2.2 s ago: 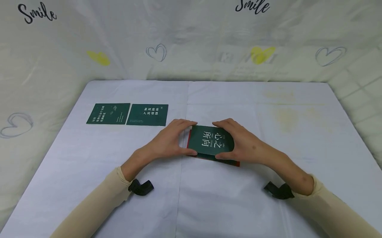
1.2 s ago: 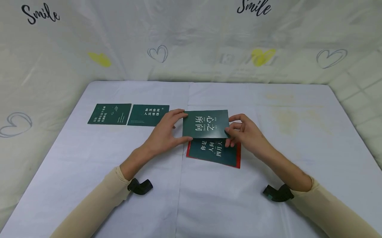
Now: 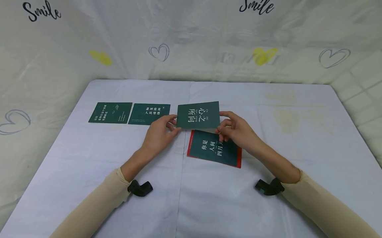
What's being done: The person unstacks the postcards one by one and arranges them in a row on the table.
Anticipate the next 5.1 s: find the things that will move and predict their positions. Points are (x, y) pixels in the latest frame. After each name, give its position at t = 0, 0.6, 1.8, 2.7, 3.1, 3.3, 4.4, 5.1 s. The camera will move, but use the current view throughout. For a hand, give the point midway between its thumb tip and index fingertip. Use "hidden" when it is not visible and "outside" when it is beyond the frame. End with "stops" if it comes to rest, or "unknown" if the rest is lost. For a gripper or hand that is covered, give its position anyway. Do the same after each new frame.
green postcard with four large characters (心之所向): (198, 116) (194, 115) (192, 115) (188, 117) (188, 117) (188, 117) (192, 114) (192, 114)
left hand: (183, 123) (180, 123) (179, 123) (178, 123) (178, 122) (179, 122) (201, 133) (206, 138)
right hand: (223, 119) (219, 117) (216, 115) (214, 119) (215, 120) (215, 120) (220, 136) (222, 150)

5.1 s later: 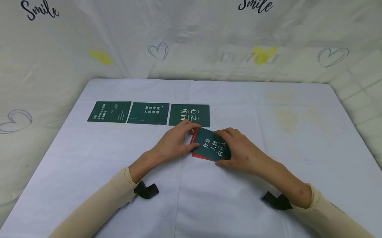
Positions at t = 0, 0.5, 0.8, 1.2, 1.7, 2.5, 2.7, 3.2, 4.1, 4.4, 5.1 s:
green postcard with three lines of text (你是人间四月天): (215, 145) (215, 150) (214, 150) (214, 150) (215, 149) (220, 134) (219, 129) (221, 121) (228, 110) (231, 110) (232, 113)
red postcard with characters in white circles: (202, 155) (202, 161) (207, 164) (207, 164) (209, 164) (214, 152) stops
left hand: (204, 137) (209, 144) (210, 149) (209, 150) (211, 150) (213, 134) (212, 130) (215, 122) (214, 112) (215, 115) (218, 117)
right hand: (221, 149) (220, 153) (221, 153) (221, 153) (222, 153) (235, 126) (243, 119) (249, 119) (256, 113) (258, 112) (255, 118)

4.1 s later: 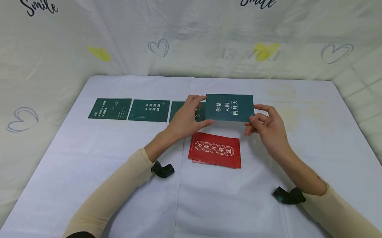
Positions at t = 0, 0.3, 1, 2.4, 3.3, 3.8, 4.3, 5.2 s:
left hand: (215, 110) (215, 113) (219, 115) (222, 120) (221, 118) (221, 118) (220, 121) (209, 126)
right hand: (257, 111) (259, 110) (257, 116) (256, 117) (257, 119) (256, 120) (248, 125) (226, 154)

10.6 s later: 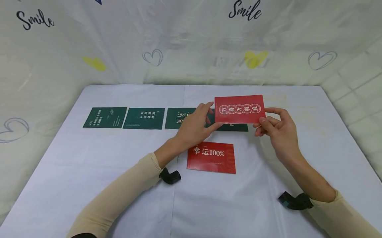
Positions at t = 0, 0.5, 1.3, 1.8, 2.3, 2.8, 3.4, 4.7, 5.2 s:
red postcard with characters in white circles: (239, 109) (244, 109) (255, 108) (264, 111) (268, 113) (270, 115) (270, 118) stops
left hand: (223, 114) (229, 115) (239, 115) (249, 117) (255, 121) (259, 122) (259, 125) (249, 126) (233, 128)
right hand: (267, 113) (273, 113) (284, 112) (292, 114) (292, 117) (297, 119) (298, 119) (292, 118) (271, 119)

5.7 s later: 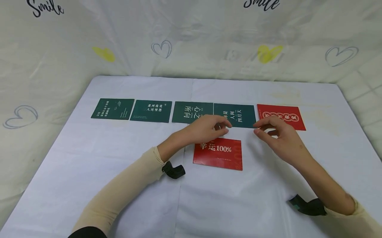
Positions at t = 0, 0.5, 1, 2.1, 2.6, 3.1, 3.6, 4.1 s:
red postcard printed 幸运100%: (218, 153) (218, 153) (218, 153) (219, 152) (218, 152) (219, 149) (222, 147) (224, 142)
left hand: (235, 131) (229, 137) (221, 142) (215, 152) (216, 152) (216, 149) (217, 150) (219, 146)
right hand: (260, 129) (245, 138) (236, 150) (234, 157) (235, 157) (235, 155) (238, 156) (240, 152)

